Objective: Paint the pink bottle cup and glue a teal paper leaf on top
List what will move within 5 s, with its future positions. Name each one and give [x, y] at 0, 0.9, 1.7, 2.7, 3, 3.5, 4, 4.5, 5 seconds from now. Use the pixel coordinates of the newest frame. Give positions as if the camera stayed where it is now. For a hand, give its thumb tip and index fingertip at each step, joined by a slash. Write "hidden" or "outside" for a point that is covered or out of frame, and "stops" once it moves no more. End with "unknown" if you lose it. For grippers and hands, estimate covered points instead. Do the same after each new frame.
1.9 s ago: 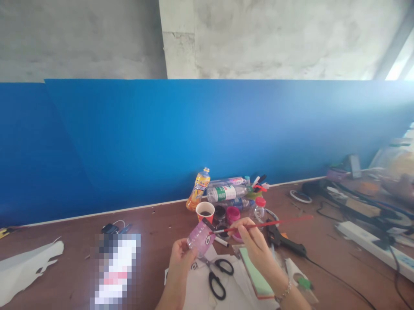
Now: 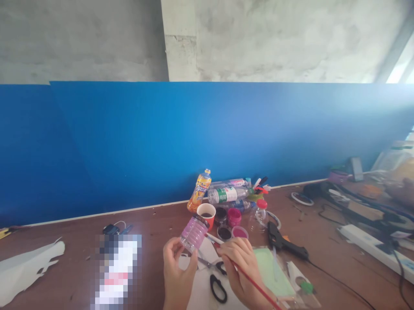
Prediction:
pink painted bottle cup with eyes: [194, 233] [191, 233] [189, 233] [189, 233] [188, 231] [187, 231] [188, 232] [189, 233] [186, 235]
red-handled paintbrush: [245, 275] [235, 271] [222, 276] [217, 275] [216, 277] [217, 278] [253, 275] [256, 268] [245, 241]
left hand: [192, 250]/[180, 241] [188, 245]/[177, 243] [186, 243]/[177, 243] [182, 244]/[183, 245] [182, 243]/[185, 240] [181, 242]/[187, 240] [183, 244]/[191, 242] [183, 245]/[193, 242] [181, 244]/[195, 242]
right hand: [225, 254]/[218, 255] [226, 259]/[215, 253] [218, 264]/[204, 260] [215, 272]/[203, 270] [214, 278]/[202, 273] [215, 277]/[200, 271] [223, 261]/[213, 261] [224, 256]/[216, 258] [231, 239]/[229, 241]

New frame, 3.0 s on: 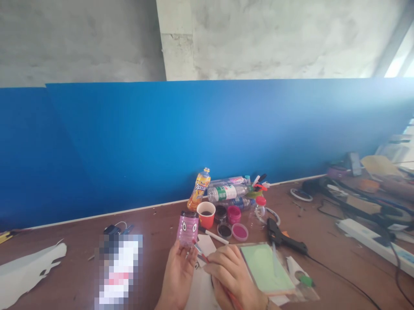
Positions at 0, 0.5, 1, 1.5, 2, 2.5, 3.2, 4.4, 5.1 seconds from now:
red-handled paintbrush: [217, 274] [218, 274] [253, 270] [256, 264] [245, 238] [243, 234] [244, 237] [245, 238] [244, 235]
left hand: [183, 241]/[186, 238] [182, 241]/[188, 239] [184, 242]/[192, 240] [184, 243]/[194, 240] [182, 243]/[196, 240] [184, 244]/[198, 242] [186, 244]/[197, 237] stops
right hand: [215, 274]/[203, 270] [216, 274]/[201, 268] [223, 258]/[214, 259] [225, 253]/[216, 255] [231, 237]/[229, 239] [232, 233]/[230, 234] [228, 235]/[226, 236] stops

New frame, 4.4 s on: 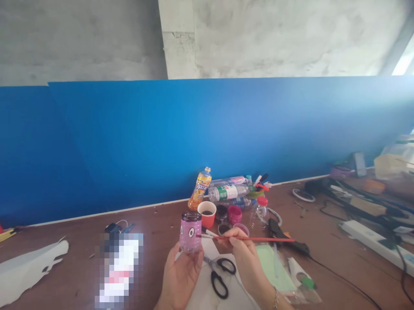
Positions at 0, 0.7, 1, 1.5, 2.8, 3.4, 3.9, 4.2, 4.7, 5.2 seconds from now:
right hand: [229, 236]/[226, 238] [230, 235]/[229, 236] [229, 235]/[228, 236] [231, 235]/[230, 236] [231, 233]/[230, 236] [225, 238]/[222, 240] [226, 237]/[224, 238] [222, 241]/[218, 243] [223, 239]/[221, 241] [229, 236]/[227, 236]

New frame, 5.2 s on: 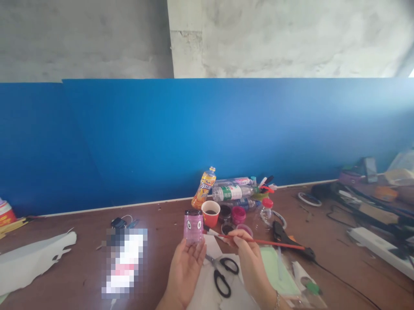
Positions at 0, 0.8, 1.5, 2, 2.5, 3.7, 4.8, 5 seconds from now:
pink painted bottle cup with eyes: [193, 227] [197, 227] [192, 226] [194, 229] [196, 231] [190, 235] [192, 233] [191, 232]
red-handled paintbrush: [252, 241] [255, 256] [274, 256] [241, 241] [245, 241] [248, 234] stops
left hand: [189, 239]/[193, 236] [192, 240]/[193, 238] [187, 238]/[193, 238] [189, 241]/[198, 240] [190, 241]/[200, 240] [186, 247]/[199, 244] [188, 244]/[199, 240] [187, 243]/[198, 239]
right hand: [233, 236]/[230, 236] [228, 246]/[221, 245] [237, 241]/[232, 240] [229, 240]/[228, 242] [230, 239]/[229, 241] [236, 233]/[237, 235] stops

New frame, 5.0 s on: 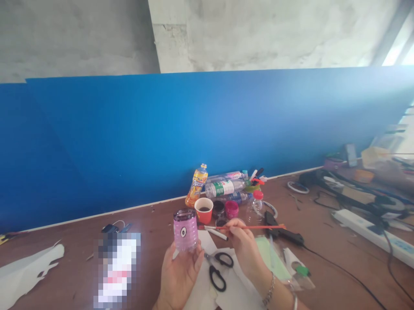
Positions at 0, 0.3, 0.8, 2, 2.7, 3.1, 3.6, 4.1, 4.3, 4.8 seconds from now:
pink painted bottle cup with eyes: [186, 231] [186, 228] [185, 229] [183, 233] [187, 225] [188, 224] [190, 225] [192, 225] [194, 228] [201, 231]
red-handled paintbrush: [242, 227] [236, 235] [240, 230] [236, 228] [273, 243] [244, 255] [236, 266] [237, 264] [235, 266] [232, 268]
left hand: [182, 243]/[193, 238] [183, 241]/[190, 239] [181, 242]/[189, 237] [180, 245]/[194, 239] [181, 236]/[186, 233] [181, 237]/[183, 234] [184, 236]/[185, 237] [191, 240]/[178, 232] [195, 245]/[180, 233] [200, 249]/[189, 233]
right hand: [228, 227]/[228, 229] [220, 236]/[219, 238] [224, 230]/[223, 231] [225, 230]/[225, 231] [246, 224]/[240, 223] [233, 247]/[227, 244] [223, 254]/[215, 252] [229, 259]/[222, 258] [228, 262]/[220, 262] [224, 261]/[212, 256]

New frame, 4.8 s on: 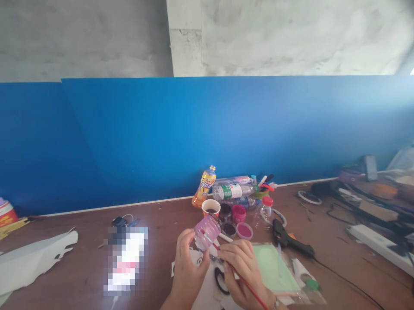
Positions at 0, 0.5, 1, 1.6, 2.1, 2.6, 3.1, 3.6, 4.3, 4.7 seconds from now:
red-handled paintbrush: [237, 272] [237, 273] [242, 276] [251, 274] [264, 272] [276, 271] [272, 266] [284, 269] [283, 272] [278, 272]
left hand: [205, 250]/[195, 233] [205, 249]/[194, 234] [203, 247]/[192, 233] [205, 253]/[204, 238] [200, 249]/[197, 234] [203, 252]/[200, 236] [201, 249]/[197, 234] [201, 250]/[198, 235] [201, 251]/[197, 236] [203, 253]/[200, 238]
right hand: [229, 265]/[218, 258] [231, 269]/[219, 263] [234, 271]/[224, 267] [234, 259]/[225, 257] [242, 256]/[233, 256] [237, 244]/[226, 241] [244, 245]/[233, 244] [252, 245]/[241, 251] [249, 246]/[239, 252] [243, 244]/[232, 244]

